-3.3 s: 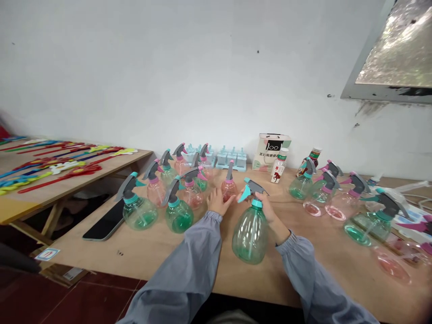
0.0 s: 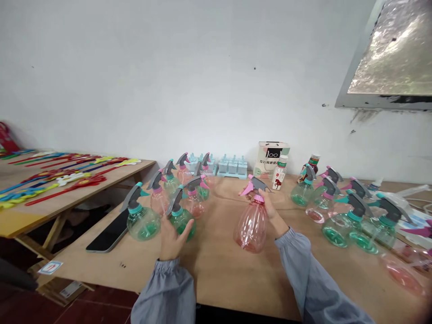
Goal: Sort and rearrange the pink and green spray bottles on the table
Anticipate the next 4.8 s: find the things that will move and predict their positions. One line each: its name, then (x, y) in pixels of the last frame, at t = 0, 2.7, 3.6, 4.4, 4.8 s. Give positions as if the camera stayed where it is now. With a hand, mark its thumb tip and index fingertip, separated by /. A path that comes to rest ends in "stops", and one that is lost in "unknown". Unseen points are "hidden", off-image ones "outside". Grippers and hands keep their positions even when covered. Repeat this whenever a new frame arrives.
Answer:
pink spray bottle: (252, 223) (382, 265) stops
green spray bottle: (182, 221) (214, 223) (249, 226) (243, 226) (242, 228)
pink spray bottle: (194, 202) (194, 202) (196, 201) (215, 203) (215, 202)
left hand: (190, 219)/(171, 206) (218, 232)/(205, 211) (201, 202)/(190, 195) (219, 208)/(211, 195) (219, 209)/(210, 195)
right hand: (255, 186)/(246, 190) (296, 237)/(299, 225) (249, 198)/(241, 195) (249, 202)/(245, 200) (246, 203)/(240, 202)

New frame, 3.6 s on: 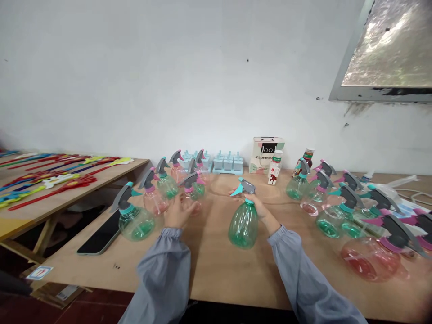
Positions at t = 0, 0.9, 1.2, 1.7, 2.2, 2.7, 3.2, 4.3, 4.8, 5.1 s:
green spray bottle: (244, 222) (237, 222) (236, 225) (240, 219) (266, 208) (279, 197) (280, 185) stops
pink spray bottle: (192, 199) (211, 200) (211, 200) (211, 200) (211, 200) (211, 200) (212, 199) (247, 219) (247, 227) (243, 224)
green spray bottle: (197, 185) (197, 185) (197, 185) (197, 185) (197, 185) (197, 185) (197, 185) (195, 184) (211, 194) (216, 198)
left hand: (197, 200)/(185, 193) (215, 206)/(206, 193) (215, 206)/(206, 193) (215, 206)/(206, 192) (216, 206)/(207, 192) (216, 207)/(207, 193) (216, 206)/(206, 193) (201, 188)/(181, 179) (216, 203)/(201, 189) (221, 208)/(208, 192)
right hand: (244, 195)/(236, 192) (245, 198)/(241, 196) (241, 200)/(235, 199) (244, 196)/(240, 192) (267, 189)/(267, 188) (271, 201)/(288, 192) (273, 186)/(289, 179) (244, 197)/(241, 196) (248, 201)/(247, 201) (249, 199)/(247, 200)

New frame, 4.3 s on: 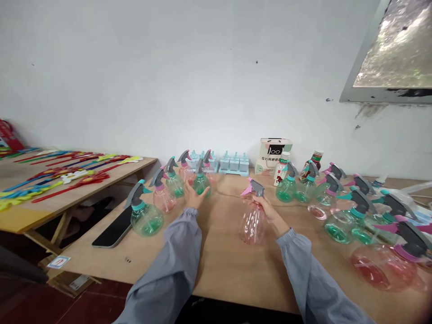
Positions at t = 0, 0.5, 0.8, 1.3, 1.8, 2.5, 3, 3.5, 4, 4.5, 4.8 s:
pink spray bottle: (252, 220) (253, 226) (249, 224) (248, 225) (253, 223) (302, 207) stops
green spray bottle: (201, 183) (216, 193) (222, 197) (222, 198) (223, 198) (223, 199) (229, 203) (237, 209) (249, 216) (251, 227) (254, 231)
pink spray bottle: (209, 170) (209, 170) (209, 170) (209, 170) (209, 170) (209, 170) (209, 170) (209, 170) (209, 172) (221, 201) (222, 201)
left hand: (207, 187)/(188, 178) (221, 202)/(207, 188) (226, 207)/(213, 191) (227, 209)/(215, 192) (228, 210)/(217, 192) (228, 210)/(217, 192) (232, 214)/(222, 196) (236, 208)/(230, 198) (215, 177)/(216, 171) (227, 207)/(229, 198) (228, 208)/(229, 198)
right hand: (250, 197)/(247, 196) (254, 201)/(253, 201) (256, 200)/(253, 200) (254, 200)/(252, 202) (254, 199)/(254, 201) (302, 188)/(303, 188) (298, 206)/(308, 195) unknown

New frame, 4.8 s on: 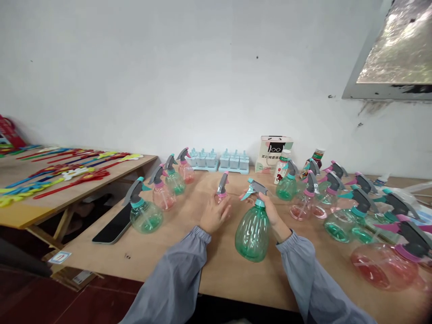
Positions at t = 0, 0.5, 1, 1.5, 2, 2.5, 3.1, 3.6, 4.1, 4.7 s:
green spray bottle: (253, 229) (249, 236) (247, 228) (298, 239) (320, 229) (320, 225) stops
pink spray bottle: (221, 199) (221, 200) (222, 199) (222, 199) (221, 200) (231, 204) (245, 218) (250, 225) (247, 238) (241, 231)
green spray bottle: (146, 213) (146, 213) (146, 213) (146, 213) (146, 213) (146, 213) (146, 213) (150, 214) (211, 206) (215, 205)
left hand: (228, 206)/(229, 196) (228, 206)/(230, 197) (228, 207)/(230, 197) (228, 206)/(230, 197) (228, 207)/(230, 197) (238, 217)/(241, 203) (220, 238)/(226, 224) (161, 215)/(141, 206) (218, 210)/(208, 196) (221, 210)/(210, 196)
right hand: (257, 192)/(246, 195) (252, 197)/(244, 202) (252, 199)/(247, 203) (304, 215)/(303, 214) (323, 207)/(330, 202) (283, 225)/(290, 213) (239, 204)/(240, 194) (250, 200)/(249, 197) (250, 201)/(247, 204) (248, 198)/(246, 198)

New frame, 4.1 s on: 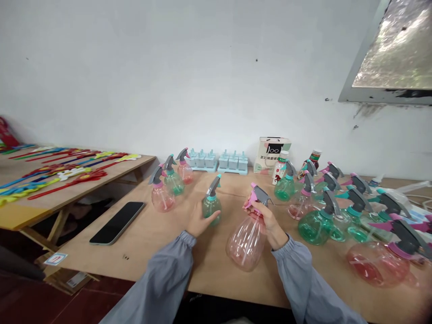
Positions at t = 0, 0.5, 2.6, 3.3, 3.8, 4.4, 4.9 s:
pink spray bottle: (247, 237) (241, 230) (344, 254) stops
green spray bottle: (211, 206) (214, 205) (219, 207) (235, 214) (241, 225) (240, 228) (238, 228)
pink spray bottle: (162, 194) (162, 194) (162, 194) (158, 192) (183, 197) (207, 201) (207, 201)
left hand: (217, 210)/(207, 196) (221, 209)/(210, 196) (223, 213)/(214, 199) (179, 190)/(151, 185) unknown
right hand: (249, 200)/(247, 203) (247, 198)/(245, 198) (270, 243)/(272, 234) (235, 194)/(233, 190) (242, 196)/(236, 192) (242, 199)/(238, 197) (243, 198)/(239, 196)

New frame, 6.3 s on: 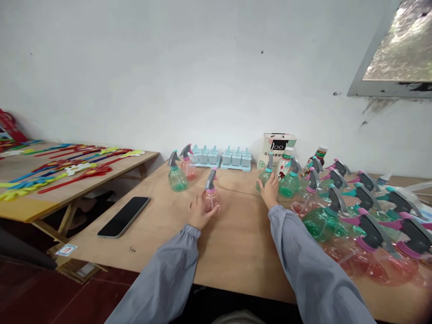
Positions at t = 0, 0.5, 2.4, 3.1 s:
pink spray bottle: (211, 197) (214, 199) (236, 215) (237, 207)
green spray bottle: (177, 176) (177, 176) (208, 196) (208, 196)
right hand: (260, 178)/(273, 171) (230, 191)/(240, 172) (239, 188)/(238, 193) (244, 181)/(243, 190)

